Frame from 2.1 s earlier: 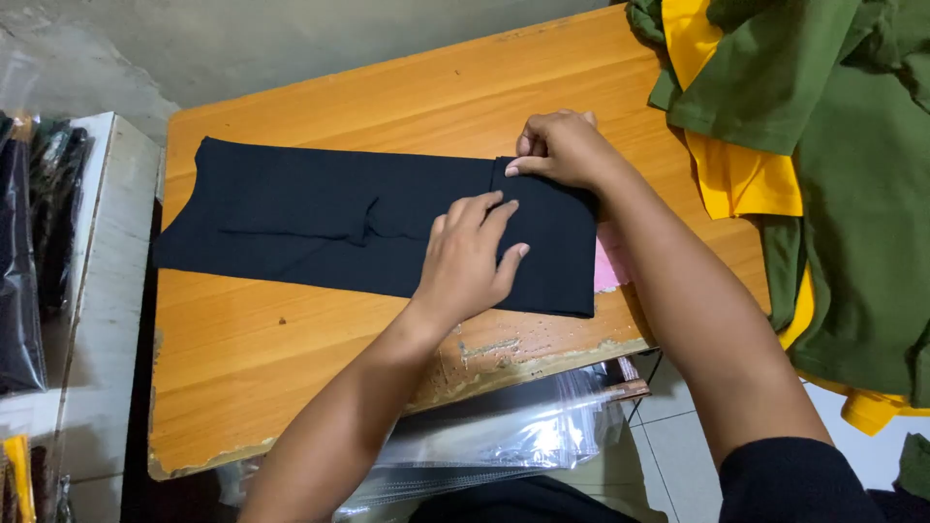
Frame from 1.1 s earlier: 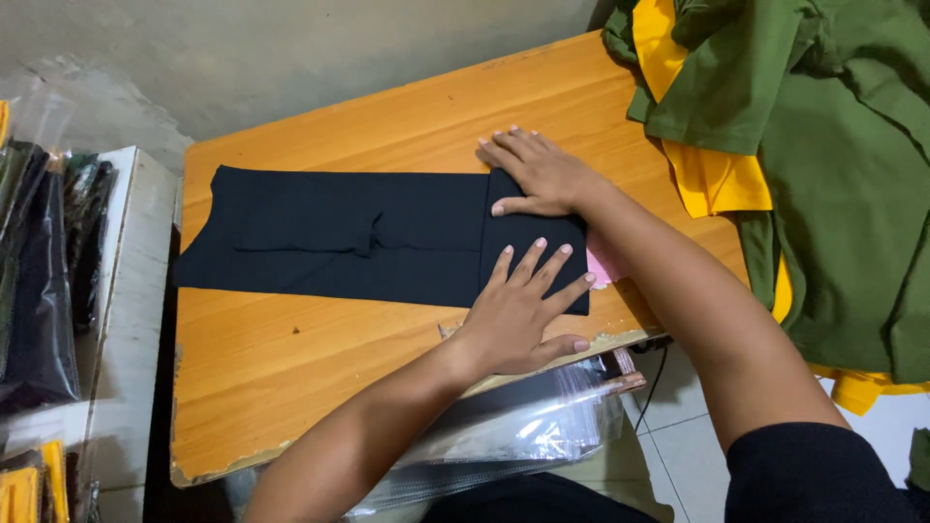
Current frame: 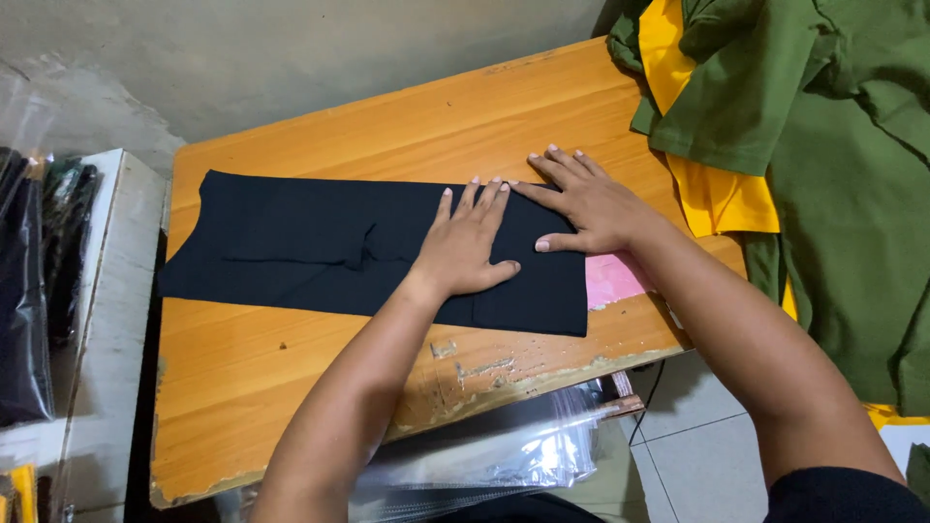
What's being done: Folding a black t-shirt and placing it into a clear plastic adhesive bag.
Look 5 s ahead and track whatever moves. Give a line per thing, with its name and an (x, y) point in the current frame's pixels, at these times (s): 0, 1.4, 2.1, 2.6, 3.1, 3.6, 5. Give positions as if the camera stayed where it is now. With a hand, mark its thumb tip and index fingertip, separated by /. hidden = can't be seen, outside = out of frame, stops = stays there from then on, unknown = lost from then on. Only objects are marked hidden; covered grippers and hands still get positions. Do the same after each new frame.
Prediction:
black t-shirt: (378, 250) (383, 254) (385, 258) (405, 262) (458, 271) (447, 223) (411, 273)
left hand: (517, 268)/(505, 191) (578, 335)/(563, 318) (565, 323)/(546, 314) (580, 349)/(558, 272) (610, 325)/(604, 268) (436, 225)/(481, 217) (301, 241)/(306, 247)
right hand: (533, 250)/(513, 186) (588, 255)/(515, 223) (583, 249)/(528, 223) (575, 228)/(560, 223) (627, 182)/(614, 186) (494, 64)/(500, 79) (415, 208)/(408, 198)

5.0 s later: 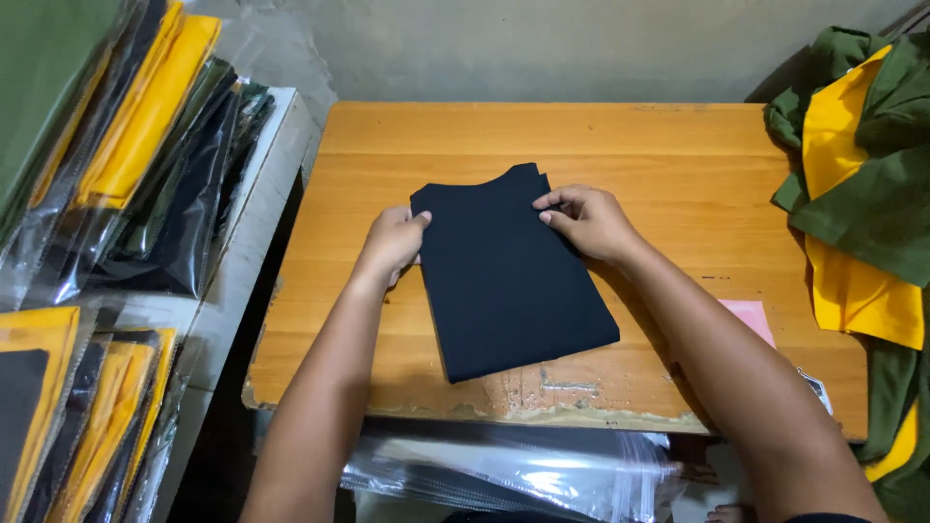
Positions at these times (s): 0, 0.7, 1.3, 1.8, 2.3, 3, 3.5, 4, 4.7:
left hand: (422, 216)/(420, 223) (418, 222)/(414, 224) (413, 218)/(417, 222) (419, 216)/(422, 213) (419, 212)/(417, 213) (419, 213)/(419, 220) (413, 218)/(415, 226) (416, 228)/(412, 231) (487, 238)/(480, 191)
right hand: (543, 218)/(538, 206) (548, 212)/(539, 195) (553, 220)/(548, 195) (547, 223)/(540, 192) (551, 216)/(544, 188) (555, 210)/(550, 191) (552, 209)/(546, 188) (561, 219)/(575, 193) (497, 238)/(488, 198)

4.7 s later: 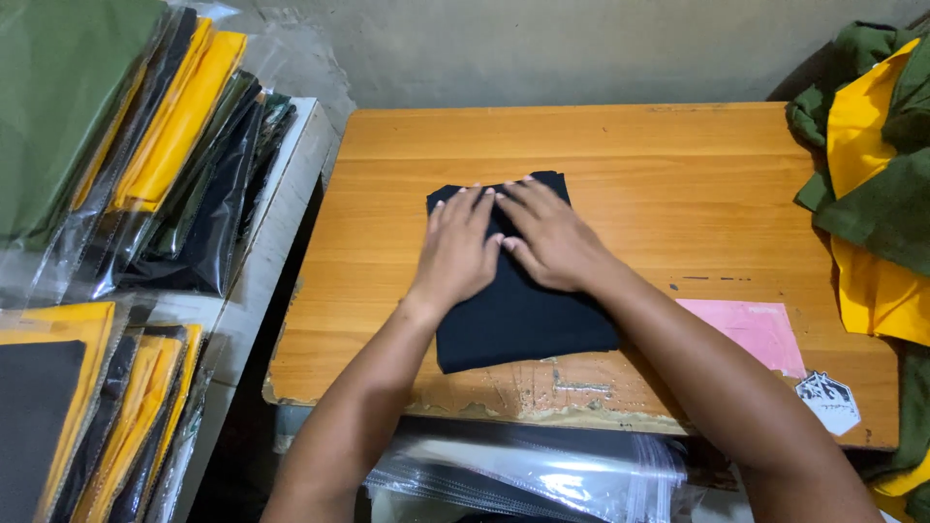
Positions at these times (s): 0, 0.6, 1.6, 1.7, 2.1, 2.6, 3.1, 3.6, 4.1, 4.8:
black t-shirt: (514, 279) (516, 274) (516, 273) (516, 273) (516, 273) (516, 273) (519, 271) (522, 253) (504, 218) (506, 214)
left hand: (497, 241)/(490, 194) (484, 230)/(462, 198) (494, 295)/(514, 261) (522, 276)/(547, 254) (531, 220)/(539, 198) (565, 271)/(582, 231) (535, 200)/(552, 184) (506, 183)/(508, 174) (468, 165)/(469, 156) (460, 168)/(469, 165)
right hand: (507, 241)/(498, 201) (534, 228)/(540, 184) (509, 365)/(504, 297) (502, 378)/(489, 320) (508, 383)/(489, 331) (506, 380)/(487, 330) (489, 382)/(486, 331) (468, 345)/(451, 306) (525, 258)/(512, 241) (534, 272)/(509, 241)

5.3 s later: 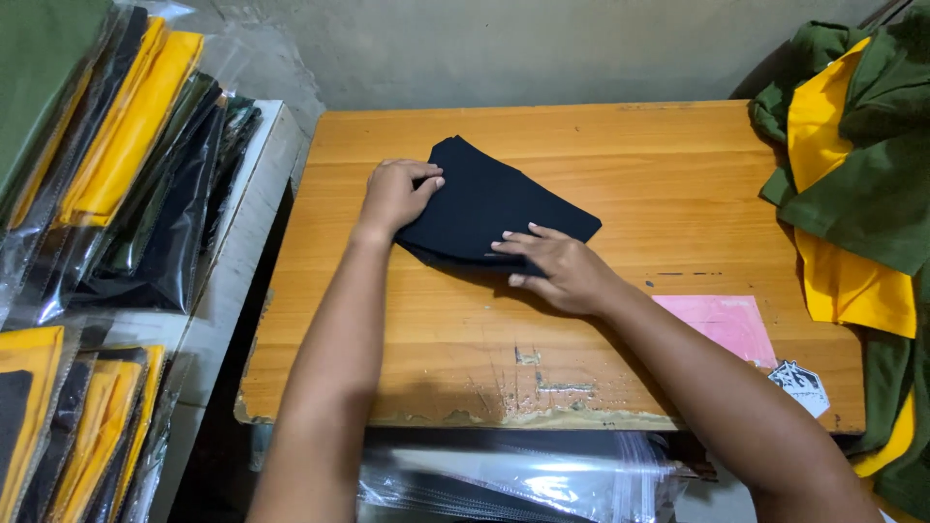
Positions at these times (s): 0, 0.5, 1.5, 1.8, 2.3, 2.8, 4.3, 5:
black t-shirt: (490, 209) (512, 209) (510, 264) (513, 264) (529, 276) stops
left hand: (434, 178)/(441, 171) (397, 270)/(419, 196) (403, 242)/(371, 272) (435, 271)/(426, 277) (474, 236)/(462, 192) (461, 224)/(442, 224) (448, 274)/(446, 278) (448, 274)/(445, 278)
right hand: (507, 281)/(497, 252) (629, 170)/(579, 190) (600, 201)/(638, 147) (572, 255)/(595, 248) (583, 245)/(594, 241) (573, 253)/(588, 239) (572, 249)/(584, 250) (583, 248)/(592, 254)

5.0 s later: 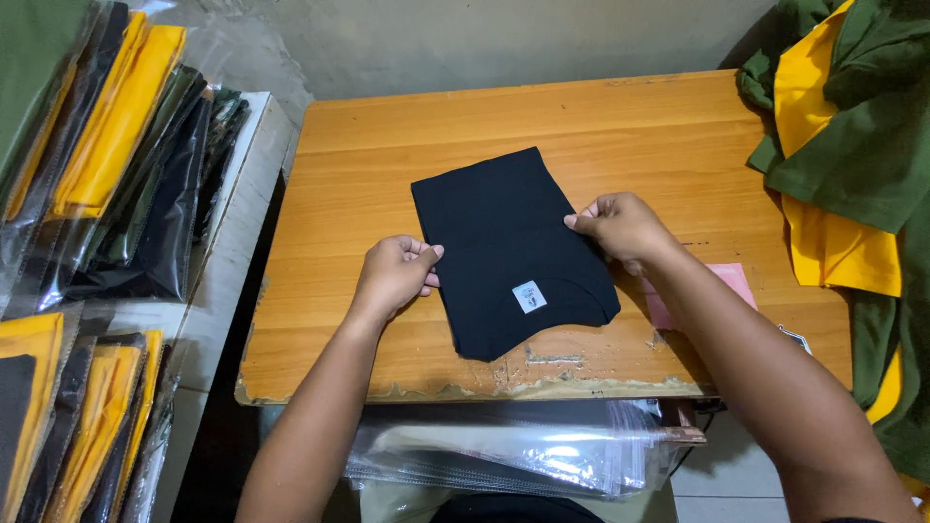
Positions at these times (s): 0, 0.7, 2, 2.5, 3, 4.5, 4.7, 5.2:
left hand: (435, 252)/(433, 257) (447, 275)/(436, 273) (494, 256)/(482, 215) (492, 281)/(448, 200) (501, 224)/(486, 167) (490, 325)/(467, 267) (523, 367)/(497, 298) (506, 439)/(512, 428)
right hand: (567, 222)/(577, 228) (571, 238)/(568, 229) (523, 251)/(506, 202) (524, 296)/(511, 200) (485, 217)/(486, 167) (571, 321)/(555, 267) (555, 355)/(548, 287) (554, 414)/(559, 426)

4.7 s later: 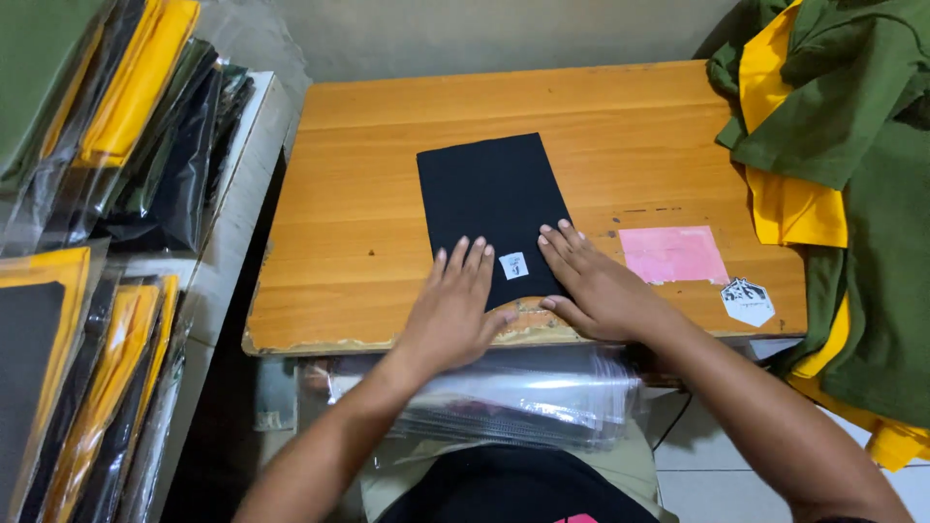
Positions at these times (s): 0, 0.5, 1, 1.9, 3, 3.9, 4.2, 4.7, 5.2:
clear plastic adhesive bag: hidden hidden hidden (444, 206) (462, 152) (433, 103) (432, 112) (453, 118) (510, 113)
left hand: (515, 312)/(491, 252) (500, 375)/(505, 368) (481, 377)/(487, 357) (399, 135)/(403, 153) (511, 233)/(500, 161) (441, 179)/(491, 138) (453, 161)/(465, 157) (479, 152)/(480, 136) (435, 130)/(426, 108)
right hand: (544, 305)/(537, 245) (543, 349)/(548, 360) (529, 379)/(534, 373) (564, 99)/(572, 109) (565, 138)/(587, 89) (476, 208)/(467, 168) (491, 189)/(477, 169) (504, 169)/(489, 145) (583, 111)/(546, 98)

